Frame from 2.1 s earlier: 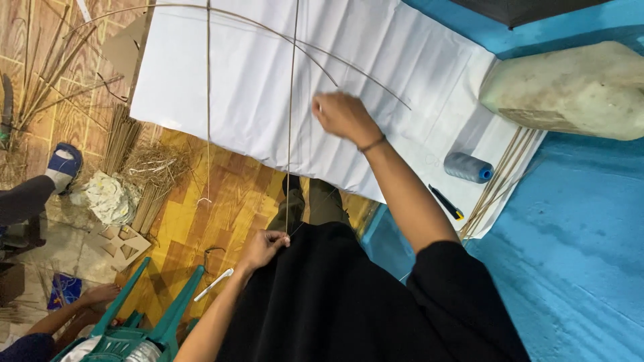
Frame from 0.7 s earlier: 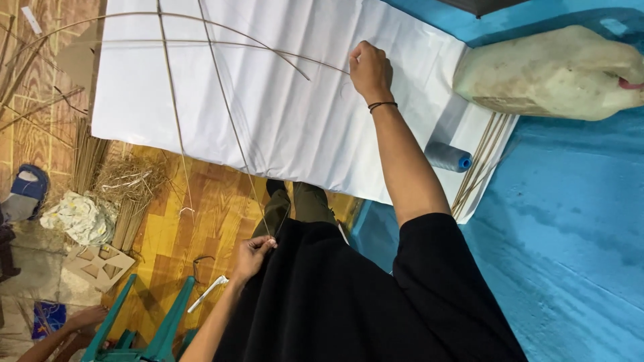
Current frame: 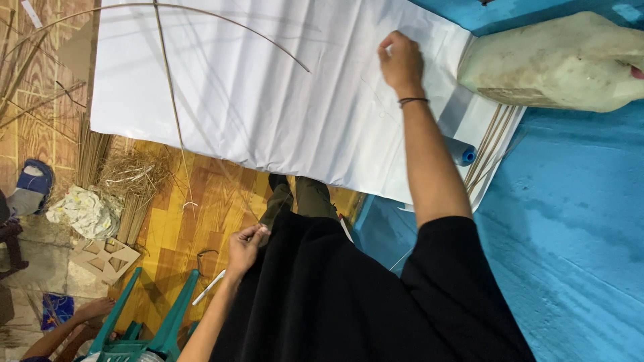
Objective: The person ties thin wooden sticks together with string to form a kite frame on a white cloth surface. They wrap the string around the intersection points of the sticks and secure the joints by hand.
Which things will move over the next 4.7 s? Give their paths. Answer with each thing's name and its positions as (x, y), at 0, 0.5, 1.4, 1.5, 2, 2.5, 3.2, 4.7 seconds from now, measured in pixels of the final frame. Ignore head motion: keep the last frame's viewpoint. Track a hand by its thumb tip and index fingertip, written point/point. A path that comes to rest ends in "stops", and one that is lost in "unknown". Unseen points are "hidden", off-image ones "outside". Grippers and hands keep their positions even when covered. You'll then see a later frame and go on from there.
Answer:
thin wooden kite frame with string attached: (206, 70) (174, 63) (222, 53) (222, 53) (219, 53) (219, 52) (200, 53) (249, 69)
left hand: (265, 230)/(268, 227) (266, 222)/(267, 222) (279, 227)/(282, 228) (279, 226)/(282, 228) (279, 226)/(282, 227) (279, 227)/(282, 226) (280, 220)/(281, 220) (272, 240)/(275, 243)
right hand: (381, 49)/(383, 50) (329, 139)/(331, 116) (351, 97)/(342, 118) (353, 95)/(344, 118) (357, 91)/(349, 114) (361, 90)/(354, 113) (329, 122)/(301, 121) (257, 35)/(254, 41)

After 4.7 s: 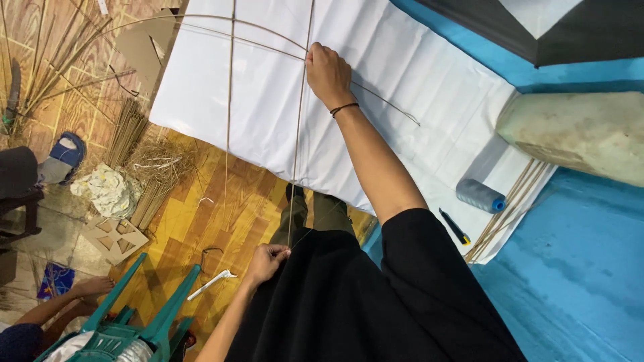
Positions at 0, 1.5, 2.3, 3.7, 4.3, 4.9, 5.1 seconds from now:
thin wooden kite frame with string attached: (303, 88) (249, 79) (76, 132) (58, 237) (60, 292) (72, 244) (74, 273)
left hand: (290, 251)/(292, 255) (283, 241)/(285, 242) (313, 236)/(314, 247) (335, 286)/(340, 287) (345, 293)/(344, 290) (338, 275)/(337, 270) (342, 277)/(341, 271)
right hand: (316, 59)/(313, 64) (417, 83)/(417, 84) (353, 251)/(346, 213) (351, 294)/(345, 298) (355, 334)/(355, 328) (343, 307)/(340, 306) (358, 310)/(354, 306)

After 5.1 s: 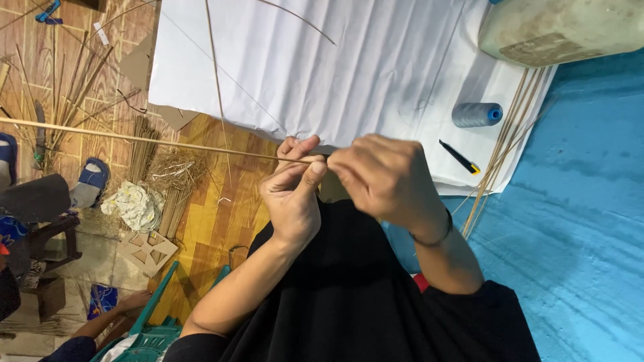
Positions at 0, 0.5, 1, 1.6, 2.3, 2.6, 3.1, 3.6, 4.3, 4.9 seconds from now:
thin wooden kite frame with string attached: (70, 130) (74, 140) (72, 127) (76, 154) (87, 150) (101, 110) (111, 83) (101, 76) (97, 78) (82, 77)
left hand: (324, 164)/(323, 162) (322, 161)/(320, 157) (329, 162)/(325, 159) (287, 158)/(285, 157) (295, 150)/(295, 149) (309, 138)/(307, 134) (305, 123)/(306, 120) (299, 126)/(299, 123) (298, 137)/(296, 132) (294, 134)/(294, 131)
right hand: (328, 159)/(328, 165) (327, 160)/(320, 167) (333, 159)/(324, 165) (345, 164)/(336, 165) (346, 158)/(344, 161) (358, 137)/(354, 141) (358, 134)/(352, 142) (346, 145)/(341, 149) (345, 141)/(338, 148) (333, 136)/(326, 142)

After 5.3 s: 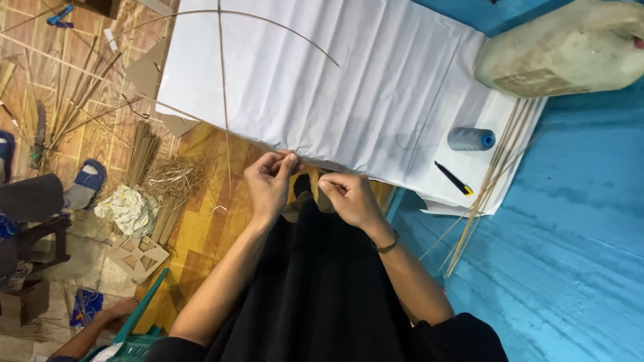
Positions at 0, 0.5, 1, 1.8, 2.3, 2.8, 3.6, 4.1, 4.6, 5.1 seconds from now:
thin wooden kite frame with string attached: (80, 70) (255, 56) (338, 82) (333, 76) (321, 68) (323, 70) (326, 68) (323, 70) (322, 60) (307, 74)
left hand: (294, 153)/(294, 156) (300, 208)/(298, 214) (297, 220)/(296, 216) (305, 199)/(303, 203) (305, 198)/(305, 200) (303, 109)/(297, 105) (323, 47)/(330, 45) (320, 49)/(329, 45) (339, 39)/(344, 33) (408, 26)/(411, 27)
right hand: (320, 183)/(314, 183) (313, 232)/(307, 235) (307, 220)/(304, 220) (345, 56)/(345, 59) (337, 39)/(341, 41) (329, 40)/(334, 41) (335, 36)/(337, 40) (410, 65)/(412, 65) (436, 78)/(439, 83) (439, 75)/(439, 78)

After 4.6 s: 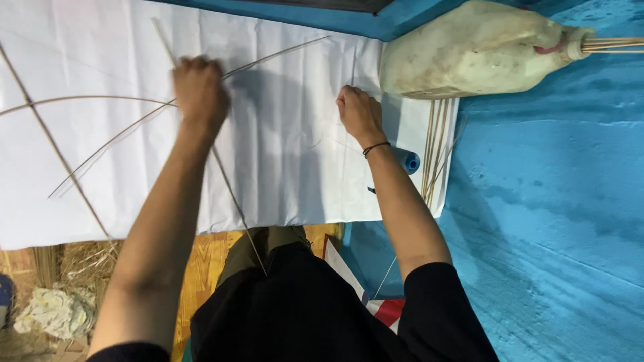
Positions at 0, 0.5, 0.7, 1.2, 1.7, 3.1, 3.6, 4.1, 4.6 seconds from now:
thin wooden kite frame with string attached: (201, 116) (191, 134) (191, 137) (225, 134) (237, 138) (233, 135) (231, 135) (235, 127) (237, 129)
left hand: (212, 86)/(216, 77) (290, 47)/(295, 46) (298, 64)/(311, 61) (288, 96)/(280, 78) (235, 148)/(236, 133) (237, 134)/(242, 137) (238, 132)/(242, 135) (230, 140)/(233, 132) (228, 138)/(238, 128)
right hand: (339, 100)/(343, 106) (341, 98)/(342, 101) (337, 97)/(341, 99) (330, 107)/(333, 109) (246, 86)/(254, 92) (246, 115)/(242, 122) (243, 129)/(242, 130) (241, 114)/(241, 115) (233, 94)/(236, 95)

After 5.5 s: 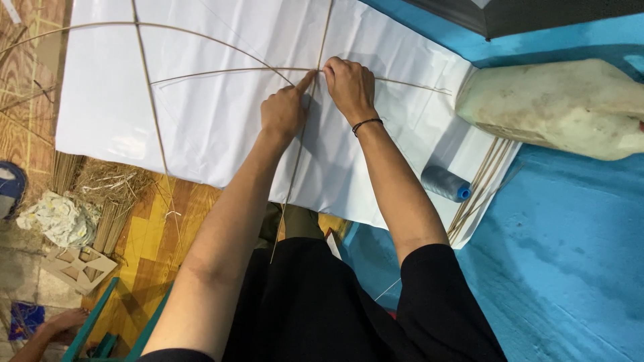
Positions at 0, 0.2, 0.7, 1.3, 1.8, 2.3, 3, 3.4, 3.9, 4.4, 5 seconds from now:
thin wooden kite frame with string attached: (311, 101) (309, 101) (306, 102) (297, 85) (290, 88) (273, 92) (268, 88) (258, 86) (258, 89) (256, 92) (254, 96)
left hand: (298, 105)/(313, 70) (304, 104)/(313, 69) (294, 102)/(313, 72) (420, 71)/(425, 56) (421, 63)/(420, 59) (383, 91)/(411, 99) (388, 98)/(409, 106) (380, 97)/(400, 106) (385, 103)/(393, 109) stops
right hand: (327, 66)/(332, 74) (360, 83)/(363, 88) (419, 117)/(421, 120) (429, 112)/(428, 117) (432, 109)/(433, 116) (425, 113)/(425, 117) (420, 112)/(419, 115) (412, 120)/(410, 123) (399, 127)/(399, 126) (398, 125)/(396, 124) (394, 126)/(393, 126)

